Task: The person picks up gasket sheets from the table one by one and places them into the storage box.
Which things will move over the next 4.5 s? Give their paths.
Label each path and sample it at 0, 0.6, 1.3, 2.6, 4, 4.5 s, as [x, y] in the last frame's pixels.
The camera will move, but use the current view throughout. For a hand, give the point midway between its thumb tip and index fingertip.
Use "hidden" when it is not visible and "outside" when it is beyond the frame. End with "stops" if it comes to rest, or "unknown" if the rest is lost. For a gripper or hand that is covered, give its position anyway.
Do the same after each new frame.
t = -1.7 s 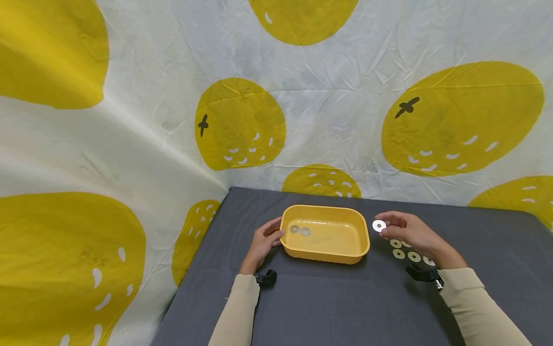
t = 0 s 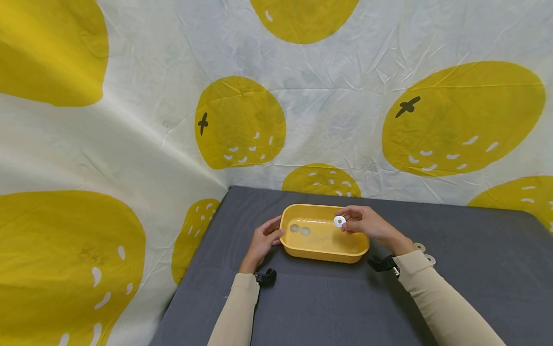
round metal gasket: [340, 222] [329, 222] [314, 225] [300, 235] [294, 240] [294, 240]
right hand: [345, 222] [333, 223] [320, 226] [305, 234] [321, 223] [375, 218]

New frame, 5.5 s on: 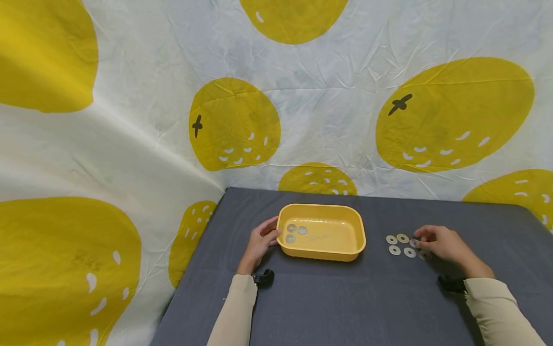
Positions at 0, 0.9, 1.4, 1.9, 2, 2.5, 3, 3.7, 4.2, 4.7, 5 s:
round metal gasket: [415, 243] [415, 244] [416, 243] [415, 242] [415, 242] [411, 237] [400, 234] [384, 231] [379, 230] [374, 227] [369, 226]
right hand: [422, 242] [423, 245] [423, 245] [422, 244] [422, 243] [413, 239] [406, 236] [390, 234] [385, 231] [379, 228] [374, 227]

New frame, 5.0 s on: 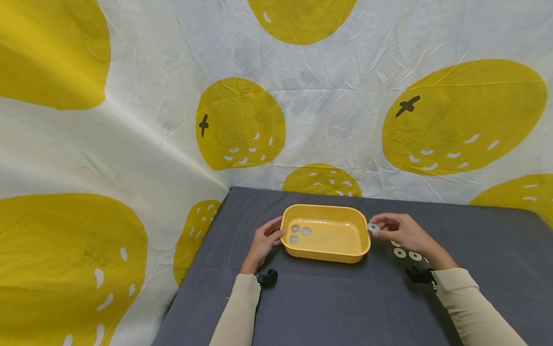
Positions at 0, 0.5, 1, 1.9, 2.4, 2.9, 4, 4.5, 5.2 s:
round metal gasket: [373, 227] [361, 226] [348, 225] [329, 224] [319, 224] [310, 228] [301, 236] [303, 239] [303, 241]
right hand: [379, 229] [366, 228] [352, 229] [334, 228] [324, 228] [315, 232] [306, 239] stops

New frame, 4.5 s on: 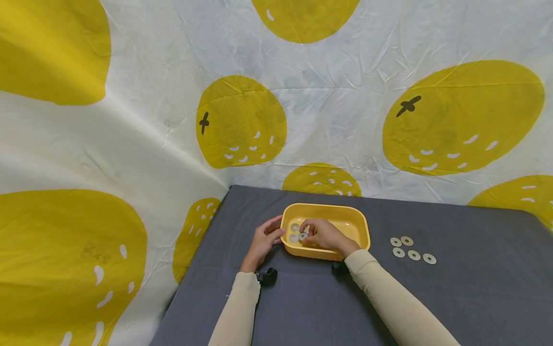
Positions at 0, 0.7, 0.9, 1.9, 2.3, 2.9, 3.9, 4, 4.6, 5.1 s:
right hand: [307, 239] [309, 239] [310, 238] [376, 220] [405, 225] [415, 236] stops

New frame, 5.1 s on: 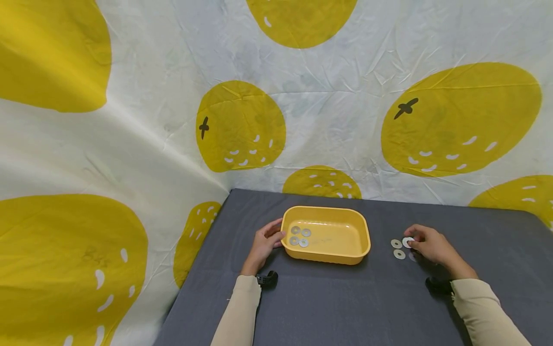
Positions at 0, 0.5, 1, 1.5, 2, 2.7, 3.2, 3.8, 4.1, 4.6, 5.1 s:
round metal gasket: [409, 242] [407, 239] [401, 235] [395, 233] [389, 233] [383, 229] [378, 228] [371, 225] [365, 224] [352, 223] [343, 221]
right hand: [413, 241] [411, 237] [406, 237] [400, 234] [394, 234] [388, 231] [382, 228] [376, 227] [370, 226] [358, 223] [348, 222]

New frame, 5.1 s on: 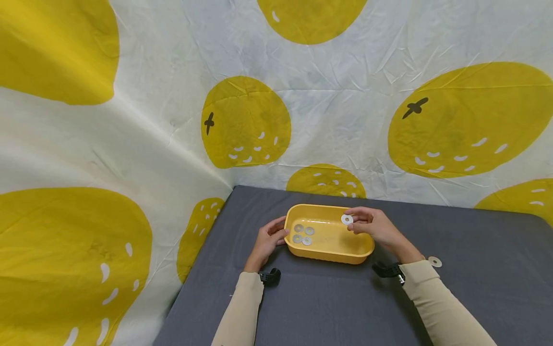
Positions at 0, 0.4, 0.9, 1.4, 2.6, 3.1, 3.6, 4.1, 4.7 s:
round metal gasket: [347, 219] [341, 220] [331, 221] [322, 223] [321, 230] stops
right hand: [353, 221] [345, 221] [336, 222] [327, 225] [325, 229] [326, 230] [326, 229] [327, 224] [372, 214]

